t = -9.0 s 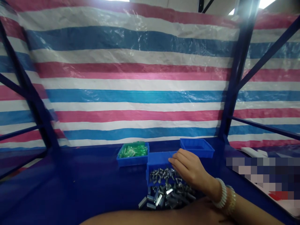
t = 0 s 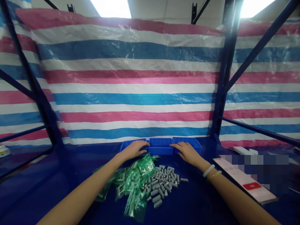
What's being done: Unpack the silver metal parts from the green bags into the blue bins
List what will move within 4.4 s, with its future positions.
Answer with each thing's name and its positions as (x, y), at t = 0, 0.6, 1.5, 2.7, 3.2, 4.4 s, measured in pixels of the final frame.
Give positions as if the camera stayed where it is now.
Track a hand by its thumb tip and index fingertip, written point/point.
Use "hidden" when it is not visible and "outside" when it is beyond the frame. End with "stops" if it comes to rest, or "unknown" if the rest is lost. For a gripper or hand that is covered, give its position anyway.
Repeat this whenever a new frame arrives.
pile of green bags: (134, 181) (134, 181) (134, 181) (141, 182) (144, 180) (149, 179)
pile of silver metal parts: (164, 182) (164, 182) (164, 182) (159, 184) (160, 180) (168, 178)
left hand: (146, 151)/(150, 148) (140, 152)/(146, 145) (139, 150)/(144, 141) (139, 220)/(140, 167) (139, 201)/(144, 166) (146, 203)/(149, 166)
right hand: (180, 153)/(171, 146) (180, 150)/(169, 146) (184, 149)/(175, 136) (157, 210)/(157, 164) (158, 200)/(155, 167) (165, 164)/(163, 166)

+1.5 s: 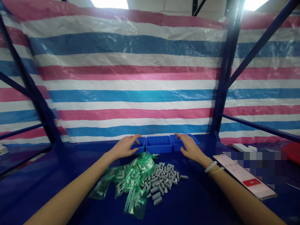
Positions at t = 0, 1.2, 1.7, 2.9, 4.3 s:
pile of green bags: (131, 180) (141, 180) (143, 177) (149, 176) (142, 184)
pile of silver metal parts: (162, 180) (159, 181) (160, 177) (167, 175) (169, 168)
left hand: (138, 148)/(143, 138) (139, 216)/(139, 165) (138, 198)/(143, 164) (146, 200)/(148, 164) (131, 197)/(135, 165)
right hand: (183, 146)/(175, 133) (157, 207)/(156, 161) (158, 196)/(155, 164) (165, 161)/(162, 163) (140, 174)/(138, 173)

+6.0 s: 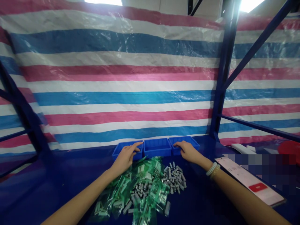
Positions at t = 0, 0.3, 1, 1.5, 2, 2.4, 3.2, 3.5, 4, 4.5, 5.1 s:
silver hex standoff: hidden hidden (179, 168) (180, 169) (165, 171) (161, 174) (179, 151) (184, 145) stops
silver hex standoff: hidden hidden hidden hidden hidden hidden hidden (184, 178) (184, 169) (180, 162) (161, 176)
left hand: (134, 153)/(143, 144) (137, 154)/(144, 143) (158, 202)/(168, 203) (156, 188)/(164, 184) (164, 167)/(163, 173) (161, 177)/(159, 176) (157, 178)/(166, 173) (159, 182)/(167, 179) (162, 186)/(170, 184) (161, 187)/(169, 183) (159, 172)/(157, 177)
right hand: (183, 151)/(173, 146) (185, 150)/(175, 147) (181, 166)/(180, 168) (184, 169)/(182, 170) (166, 173)/(165, 170) (168, 160)/(162, 179) (179, 140)/(178, 135) (184, 179)/(180, 169) (190, 175)/(181, 171) (184, 164)/(178, 161) (163, 181)/(161, 176)

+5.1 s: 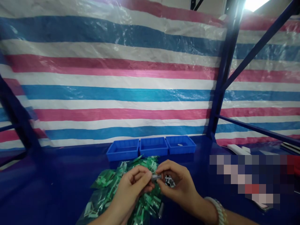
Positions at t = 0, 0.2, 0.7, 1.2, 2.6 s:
silver hex standoff: (156, 177) (158, 177) (156, 176) (180, 147) (180, 142)
left hand: (154, 173)/(152, 178) (156, 176)/(152, 176) (151, 181)/(152, 175) (149, 178)/(150, 169) (165, 200)/(166, 208)
right hand: (157, 182)/(155, 176) (160, 181)/(159, 171) (157, 181)/(158, 174) (178, 149)/(176, 147) (178, 211)/(170, 196)

